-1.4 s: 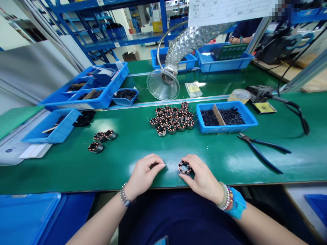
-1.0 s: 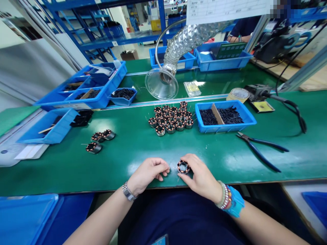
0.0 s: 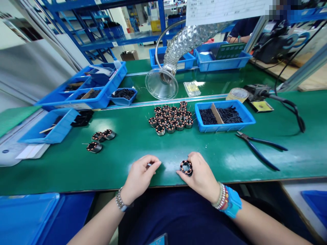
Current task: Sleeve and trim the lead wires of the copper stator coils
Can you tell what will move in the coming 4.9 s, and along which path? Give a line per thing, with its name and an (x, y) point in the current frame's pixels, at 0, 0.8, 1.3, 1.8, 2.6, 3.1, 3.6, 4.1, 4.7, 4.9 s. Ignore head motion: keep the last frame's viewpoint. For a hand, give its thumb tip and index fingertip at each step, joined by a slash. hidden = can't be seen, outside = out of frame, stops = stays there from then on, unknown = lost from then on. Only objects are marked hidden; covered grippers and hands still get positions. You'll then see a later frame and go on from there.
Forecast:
copper-wound stator coil: (186, 168) (184, 167) (184, 167) (184, 168) (185, 167) (184, 167) (184, 167) (184, 166) (148, 132) (151, 129)
blue-handled cutting pliers: (252, 143) (252, 141) (205, 163) (198, 163) (208, 154) (203, 160) (202, 160) (213, 161) (242, 143) (242, 144)
left hand: (163, 164)/(162, 169) (181, 158)/(180, 161) (183, 160)/(182, 162) (183, 161)/(182, 162) (186, 160)/(184, 153) (187, 156)/(187, 158) (187, 156)/(187, 158) (182, 175)/(183, 161) (152, 134)/(152, 131) (145, 138)/(142, 127)
right hand: (179, 171)/(186, 164) (253, 150)/(265, 139) (214, 172)/(213, 157) (205, 171)/(204, 158) (212, 164)/(214, 152) (208, 169)/(208, 156) (207, 169)/(207, 157) (221, 167)/(217, 153) (244, 154)/(250, 140) unknown

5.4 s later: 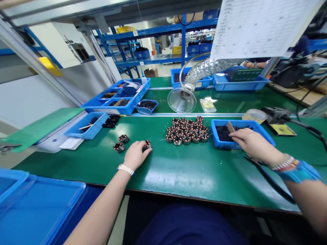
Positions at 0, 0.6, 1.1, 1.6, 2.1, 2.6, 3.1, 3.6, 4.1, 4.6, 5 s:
copper-wound stator coil: (147, 146) (190, 182) stops
left hand: (150, 149)/(148, 147) (190, 192)/(191, 174) (196, 194)/(197, 177) (198, 194)/(200, 177) stops
right hand: (232, 137)/(229, 137) (224, 135)/(222, 138) (226, 134)/(224, 136) (223, 137)/(220, 139) (227, 130)/(223, 132) (203, 169)/(201, 169) (202, 168)/(199, 169) (199, 174)/(198, 175) (200, 175)/(197, 176) (199, 176)/(196, 179) (199, 174)/(195, 179)

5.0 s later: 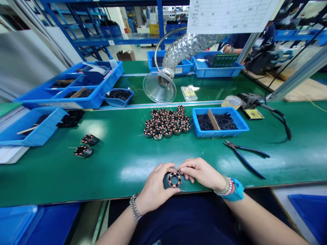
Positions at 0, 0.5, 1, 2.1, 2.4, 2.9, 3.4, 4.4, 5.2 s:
copper-wound stator coil: (174, 179) (173, 180) (175, 193) (175, 192) (174, 183) (174, 181) (175, 174) (177, 175) (177, 175)
left hand: (178, 190)/(175, 168) (180, 187)/(176, 174) (182, 209)/(182, 186) (180, 204)/(180, 185) (179, 190)/(178, 176) (180, 188)/(176, 174) (166, 180)/(168, 172) (166, 169)/(165, 174) (164, 175)/(163, 180)
right hand: (181, 170)/(178, 174) (180, 168)/(182, 177) (187, 187)/(185, 191) (190, 191)/(182, 191) (184, 177)/(180, 181) (186, 188)/(176, 179) (188, 180)/(181, 166) (175, 184)/(175, 170) (175, 183)/(175, 170)

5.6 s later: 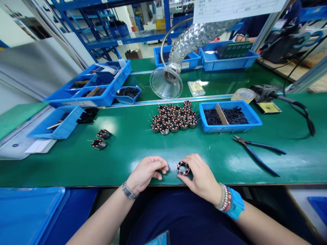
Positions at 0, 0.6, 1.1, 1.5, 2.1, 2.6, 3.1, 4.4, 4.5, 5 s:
blue-handled cutting pliers: (249, 146) (249, 146) (249, 146) (249, 146) (249, 146) (249, 146) (248, 146) (204, 164) (204, 164) (213, 160)
left hand: (167, 164)/(168, 168) (164, 160)/(164, 162) (168, 165)/(168, 171) (173, 169)/(173, 175) (173, 168)/(172, 174) (175, 171)/(174, 171) (183, 166)/(183, 162) (189, 161)/(189, 163) (189, 161)/(189, 163) (192, 164)/(190, 160)
right hand: (180, 175)/(180, 164) (180, 174)/(184, 165) (182, 173)/(185, 166) (182, 172)/(186, 166) (182, 172)/(186, 166) (181, 172)/(189, 166) (235, 157)/(244, 143) (210, 172)/(205, 158) (210, 172)/(206, 158) (218, 168)/(214, 154)

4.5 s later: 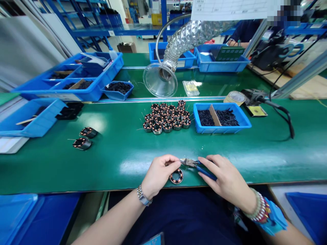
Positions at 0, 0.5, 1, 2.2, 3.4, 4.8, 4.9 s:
copper-wound stator coil: (176, 176) (177, 176) (178, 177) (178, 177) (146, 135) (149, 133) (149, 133)
copper-wound stator coil: (82, 144) (82, 144) (82, 144) (82, 144) (82, 144) (173, 172) (173, 173)
blue-handled cutting pliers: (197, 165) (206, 161) (207, 171) (207, 175) (245, 148) stops
left hand: (182, 163)/(182, 164) (185, 166)/(183, 161) (190, 169)/(189, 171) (190, 169)/(189, 172) (150, 139)/(151, 136) (179, 181)/(176, 164) (179, 182)/(179, 163)
right hand: (202, 173)/(198, 159) (210, 170)/(207, 155) (213, 178)/(208, 164) (212, 184)/(204, 171) (225, 160)/(224, 149) (208, 116)/(207, 118) (203, 127)/(202, 128)

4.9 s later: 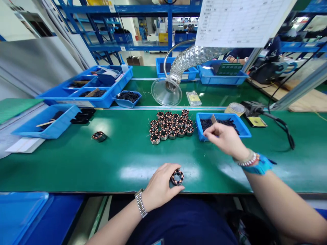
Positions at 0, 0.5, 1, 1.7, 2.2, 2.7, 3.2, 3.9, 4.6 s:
copper-wound stator coil: (177, 178) (177, 177) (178, 177) (177, 177) (177, 178) (177, 177) (176, 181) (178, 187) (176, 183)
small black insulating sleeve: (205, 136) (184, 168) (183, 169) (184, 169) (183, 170) (182, 171) (184, 176) hidden hidden
left hand: (183, 187)/(182, 169) (184, 186)/(186, 171) (184, 186)/(186, 172) (183, 185)/(186, 173) (183, 185)/(185, 173) (182, 186)/(181, 170) (181, 185)/(183, 174) (183, 197)/(184, 180) (175, 187)/(187, 183)
right hand: (205, 135)/(204, 136) (187, 161)/(188, 164) (185, 164)/(186, 167) (186, 168)/(185, 169) (186, 174)/(183, 175) (182, 172)/(182, 175) (186, 171)/(189, 181) (195, 187)/(186, 184) (188, 180)/(192, 189)

